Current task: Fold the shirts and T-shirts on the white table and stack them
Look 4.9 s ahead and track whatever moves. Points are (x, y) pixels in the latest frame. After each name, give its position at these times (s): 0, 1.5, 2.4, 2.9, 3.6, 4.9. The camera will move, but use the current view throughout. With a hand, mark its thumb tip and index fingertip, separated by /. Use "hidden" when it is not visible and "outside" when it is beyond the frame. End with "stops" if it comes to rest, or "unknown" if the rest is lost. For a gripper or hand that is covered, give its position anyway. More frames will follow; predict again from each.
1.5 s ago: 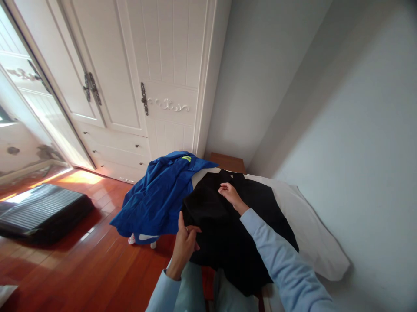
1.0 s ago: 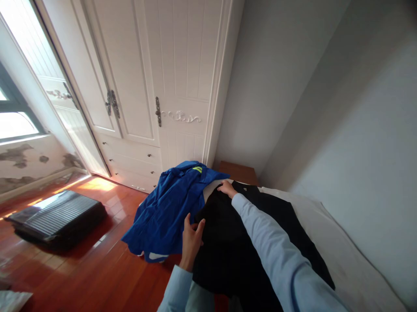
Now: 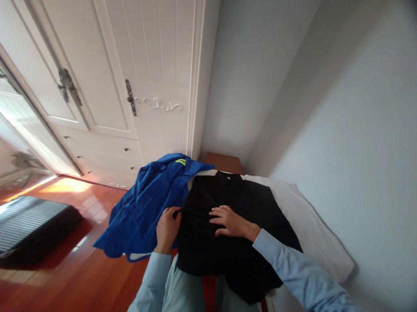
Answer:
black collared shirt: (233, 224) (233, 233) (231, 231) (227, 231) (230, 240) (235, 250)
left hand: (179, 212)/(181, 209) (207, 245)/(215, 233) (185, 265)/(180, 253) (193, 270)/(185, 269) (190, 285)/(185, 282) (184, 311)/(179, 307)
right hand: (214, 237)/(208, 225) (228, 203)/(221, 199) (293, 304)/(295, 300) (274, 282)/(280, 273) (294, 305)/(291, 289) outside

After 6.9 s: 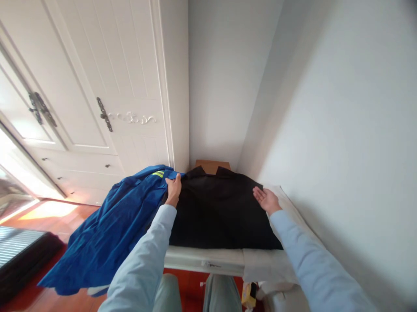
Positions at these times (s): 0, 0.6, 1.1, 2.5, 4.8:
black collared shirt: (220, 212) (213, 213) (211, 217) stops
left hand: (178, 175)/(170, 173) (201, 210)/(197, 198) (205, 210)/(203, 203) outside unknown
right hand: (264, 188)/(265, 189) (231, 205)/(230, 195) (237, 239)/(235, 222) outside unknown

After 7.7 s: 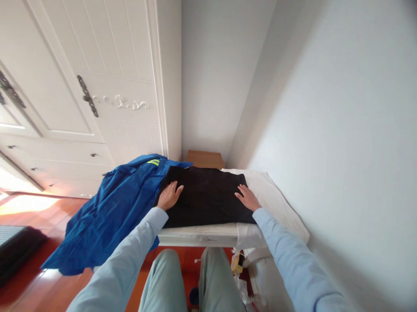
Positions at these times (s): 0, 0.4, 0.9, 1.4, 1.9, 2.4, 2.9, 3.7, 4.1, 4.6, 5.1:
black collared shirt: (206, 197) (206, 197) (206, 197) (204, 195) (205, 198) (204, 198) (208, 199) (275, 237) (301, 210) (261, 217) (266, 218)
left hand: (182, 186)/(178, 184) (169, 179)/(166, 178) (198, 229)/(201, 226) (210, 210)/(213, 210) (184, 225)/(186, 223) (167, 211)/(166, 211) (169, 203)/(163, 198) (204, 189)/(204, 183) (240, 147)/(243, 144) (229, 156)/(228, 158) (232, 165)/(229, 161)
right hand: (235, 193)/(236, 187) (236, 188)/(236, 184) (223, 234)/(220, 230) (234, 220)/(233, 220) (265, 198)/(257, 200) (241, 176)/(239, 178) (232, 176)/(232, 175) (321, 198)/(310, 187) (381, 184)/(376, 172) (299, 244)/(303, 241) (299, 240)/(295, 234)

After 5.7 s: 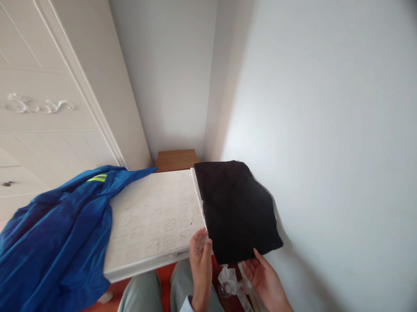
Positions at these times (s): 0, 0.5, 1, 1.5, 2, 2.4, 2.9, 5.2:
left hand: (208, 236)/(202, 230) (217, 213)/(217, 202) (219, 214)/(216, 197) (218, 213)/(216, 201) (215, 254)/(215, 227) (213, 260)/(213, 232) outside outside
right hand: (252, 247)/(251, 248) (234, 177)/(232, 174) (226, 166)/(230, 164) (226, 166)/(230, 165) (201, 175)/(202, 168) (192, 182)/(191, 176) (230, 265)/(223, 256) outside

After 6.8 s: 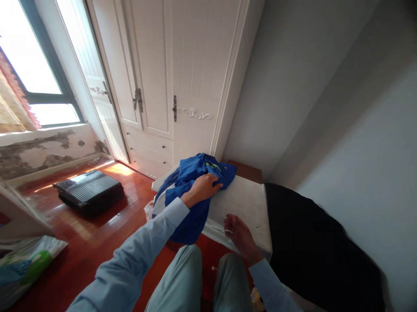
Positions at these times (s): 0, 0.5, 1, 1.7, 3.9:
blue work shirt with reflective stripe: (194, 192) (201, 205) (203, 205) (240, 227) (246, 193)
left hand: (220, 184)/(216, 184) (180, 186)/(179, 176) (182, 187)/(176, 180) (217, 202)/(225, 201) (155, 102)/(157, 106)

